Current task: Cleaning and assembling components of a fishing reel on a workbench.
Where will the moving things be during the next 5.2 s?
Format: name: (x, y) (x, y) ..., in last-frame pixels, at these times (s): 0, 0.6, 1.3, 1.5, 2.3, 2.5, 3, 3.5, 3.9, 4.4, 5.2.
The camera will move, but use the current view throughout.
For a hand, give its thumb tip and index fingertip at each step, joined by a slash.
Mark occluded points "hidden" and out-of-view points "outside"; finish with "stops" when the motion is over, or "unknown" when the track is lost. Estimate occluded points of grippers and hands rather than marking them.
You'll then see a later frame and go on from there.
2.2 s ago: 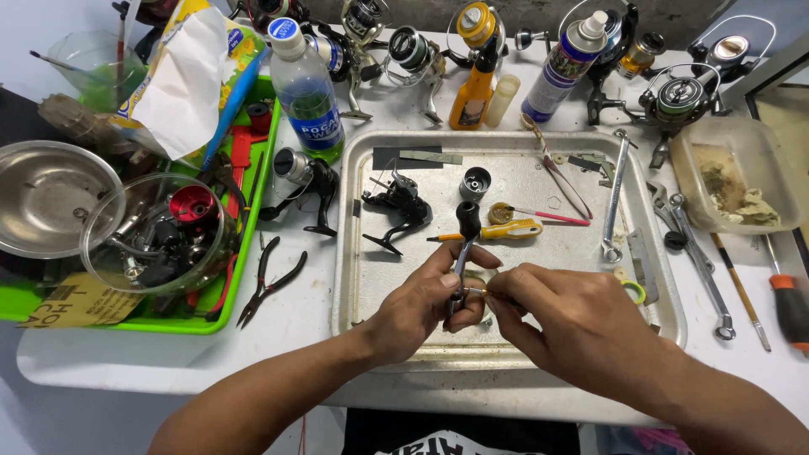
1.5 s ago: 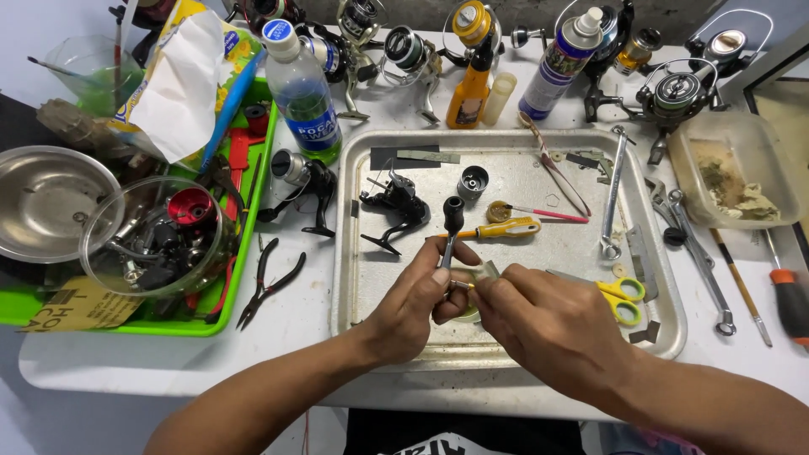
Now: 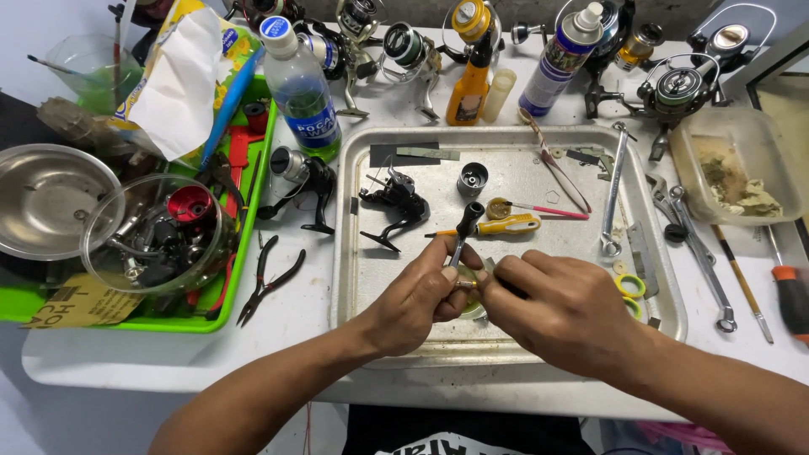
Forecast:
silver reel crank handle with black knob: (459, 248) (462, 246) (454, 245) (446, 245) (451, 250) (457, 254) (462, 261) (481, 265) (468, 260) (472, 266) (472, 266)
small black and orange screwdriver: (501, 284) (482, 286) (502, 292) (487, 292) (596, 283) (651, 291) (616, 322) (551, 315) (537, 306) (532, 308) (506, 300)
crumpled dirty white rag: hidden hidden hidden hidden (601, 325) (601, 325) (592, 318) (513, 303) (500, 299) (496, 307) (485, 295)
left hand: (455, 270)/(476, 271) (456, 266)/(472, 261) (454, 262)/(467, 266) (442, 262)/(456, 260) (428, 260)/(460, 275) (430, 263)/(462, 279) (435, 270)/(465, 289) (500, 311)/(494, 293) (486, 298)/(487, 288) (493, 302)/(490, 287) (478, 284)/(503, 280)
right hand: (487, 280)/(500, 294) (486, 284)/(505, 305) (472, 291)/(490, 301) (469, 281)/(475, 300) (583, 289)/(584, 277) (637, 296)/(649, 286) (596, 327)/(630, 338) (513, 321)/(544, 322) (521, 315)/(544, 310) (529, 313)/(538, 311) (483, 307)/(482, 286)

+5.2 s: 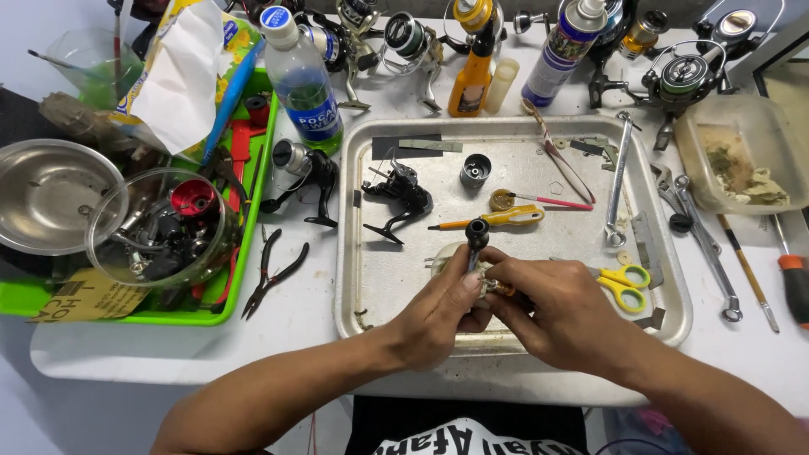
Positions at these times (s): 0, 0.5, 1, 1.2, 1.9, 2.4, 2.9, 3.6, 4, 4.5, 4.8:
silver reel crank handle with black knob: (474, 258) (468, 264) (482, 284) (482, 289) (474, 262) (471, 268) (486, 292) (496, 306) (502, 312) (497, 310) (491, 304)
small black and orange screwdriver: (508, 292) (584, 282) (573, 247) (536, 237) (535, 247) (513, 266) (512, 270) (520, 283) (527, 290) (528, 285) (528, 275)
crumpled dirty white rag: (488, 287) (547, 286) (549, 321) (549, 321) (549, 321) (549, 321) hidden hidden hidden hidden hidden
left hand: (480, 276)/(505, 272) (432, 242)/(523, 250) (445, 247)/(535, 268) (449, 251)/(532, 287) (458, 266)/(470, 241) (460, 278)/(472, 238) (475, 282)/(481, 261) (485, 311)/(489, 269) (471, 328)/(507, 255) (479, 326)/(503, 248) (485, 304)/(499, 252)
right hand: (485, 299)/(484, 279) (552, 307)/(576, 303) (526, 276)/(526, 204) (498, 256)/(507, 264) (509, 264)/(511, 265) (479, 282)/(483, 277) (479, 292)/(487, 292) (493, 301)/(505, 313) (501, 308)/(513, 318) (499, 304)/(502, 316) (496, 288)/(492, 301)

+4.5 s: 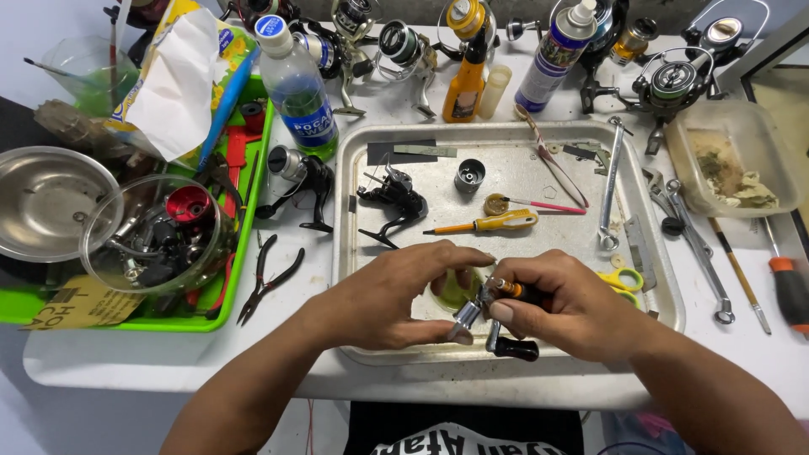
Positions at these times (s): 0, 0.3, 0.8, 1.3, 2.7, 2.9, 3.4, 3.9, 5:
silver reel crank handle with black knob: (488, 316) (482, 310) (447, 291) (452, 306) (447, 313) stops
left hand: (471, 332)/(494, 255) (476, 311)/(489, 259) (446, 268)/(468, 265) (454, 281)/(471, 290) (453, 285)/(477, 299) (455, 287)/(474, 300) (455, 293)/(471, 309) (453, 285)/(471, 299) (453, 285)/(475, 300)
right hand: (490, 310)/(493, 322) (487, 294)/(483, 307) (490, 294)/(491, 286) (486, 300)/(488, 292) (481, 301)/(467, 304) (481, 301)/(470, 309) (482, 304)/(474, 313) (478, 301)/(471, 313) (481, 300)/(479, 309)

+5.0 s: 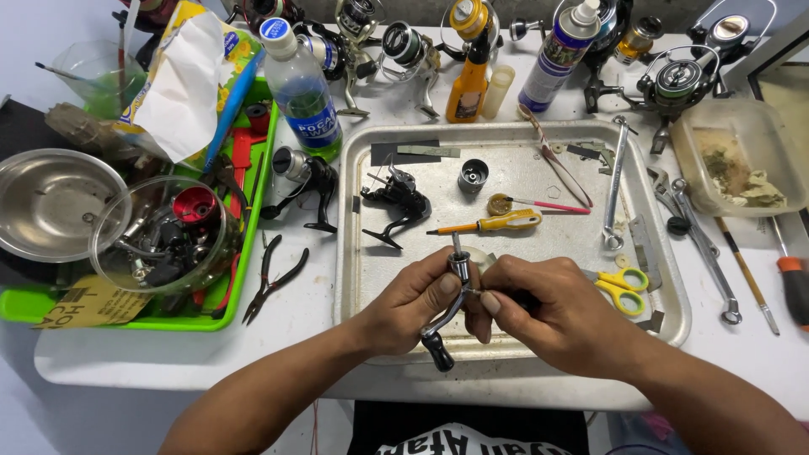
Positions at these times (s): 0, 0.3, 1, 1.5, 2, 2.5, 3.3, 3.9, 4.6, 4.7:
small black and orange screwdriver: (514, 298) (527, 309) (521, 306) (522, 305) (503, 294) (511, 297) (516, 297) (509, 305) (514, 287) (497, 286)
left hand: (456, 283)/(478, 298) (466, 296)/(488, 314) (454, 292)/(473, 303) (460, 293)/(468, 300) (463, 278)/(466, 296) (455, 277)/(470, 293) (448, 277)/(467, 302) (460, 286)/(482, 293) (459, 269)/(459, 291) (463, 277)/(453, 295)
right hand: (483, 297)/(482, 307) (490, 312)/(481, 336) (487, 308)/(474, 324) (487, 304)/(476, 317) (484, 292)/(494, 285) (486, 298)/(490, 289) (492, 295)/(496, 286) (483, 305)/(486, 293) (487, 274)/(489, 271) (488, 285)/(491, 281)

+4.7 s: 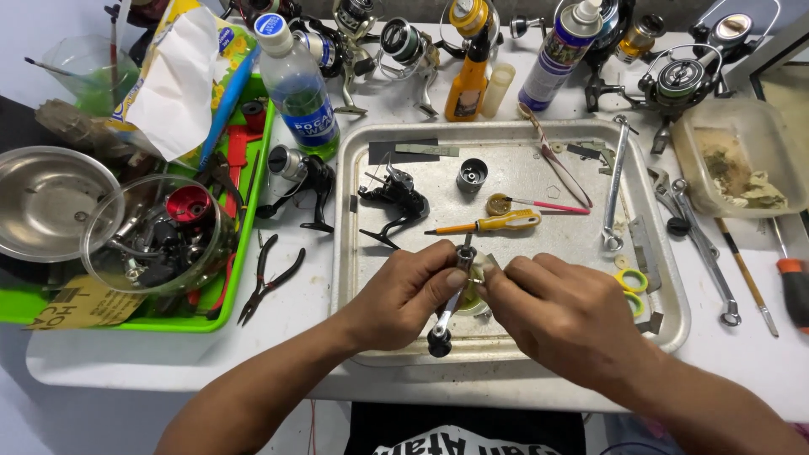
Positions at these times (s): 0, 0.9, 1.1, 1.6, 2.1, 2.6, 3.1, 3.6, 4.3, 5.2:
silver reel crank handle with black knob: (449, 303) (442, 294) (442, 297) (441, 292) (454, 311) (452, 286) (475, 287) (492, 316) (489, 319) (477, 301)
small black and orange screwdriver: (498, 286) (508, 286) (507, 286) (509, 279) (514, 279) (576, 263) (566, 313) (548, 317) (548, 324) hidden
crumpled dirty white rag: hidden hidden hidden hidden hidden (547, 322) (546, 318) (523, 331) (529, 340) (547, 277)
left hand: (464, 277)/(453, 294) (464, 263)/(455, 290) (460, 265)/(451, 290) (448, 266)/(456, 272) (464, 282)/(479, 295) (459, 265)/(474, 284) (510, 327)/(496, 312) (499, 333)/(493, 324) (514, 351)/(494, 343) (478, 327)/(499, 313)
right hand: (489, 285)/(492, 281) (482, 276)/(482, 271) (482, 273)/(482, 274) (483, 270)/(492, 288) (475, 291)/(501, 280) (550, 268)/(552, 254) (541, 328)/(559, 320) (537, 332)/(533, 309) (542, 345)/(537, 321) (544, 295)/(544, 273)

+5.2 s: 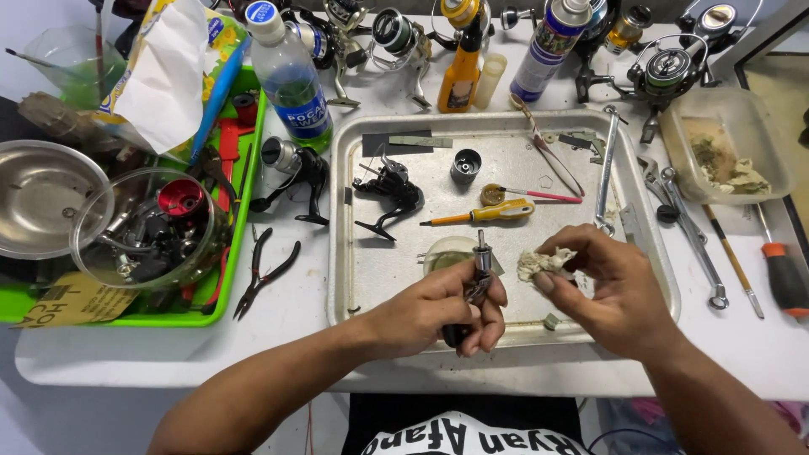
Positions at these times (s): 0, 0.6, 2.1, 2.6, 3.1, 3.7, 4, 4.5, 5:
silver reel crank handle with black knob: (474, 291) (478, 285) (468, 275) (465, 273) (476, 266) (486, 264) (484, 270) (484, 279) (479, 274)
crumpled dirty white rag: (542, 264) (514, 268) (525, 257) (554, 265) stops
left hand: (475, 316)/(496, 302) (478, 315)/(507, 307) (480, 282)/(504, 275) (477, 286)/(471, 252) (480, 292)/(483, 244) (479, 282)/(486, 266) (483, 288)/(487, 272) (486, 292)/(491, 275) (482, 277)/(488, 268)
right hand: (540, 283)/(539, 262) (505, 278)/(503, 268) (519, 253)/(511, 240) (521, 279)/(501, 251) (501, 267)/(493, 248) (505, 268)/(500, 248) (504, 268)/(495, 248) (507, 281)/(499, 257) (524, 265)/(528, 200)

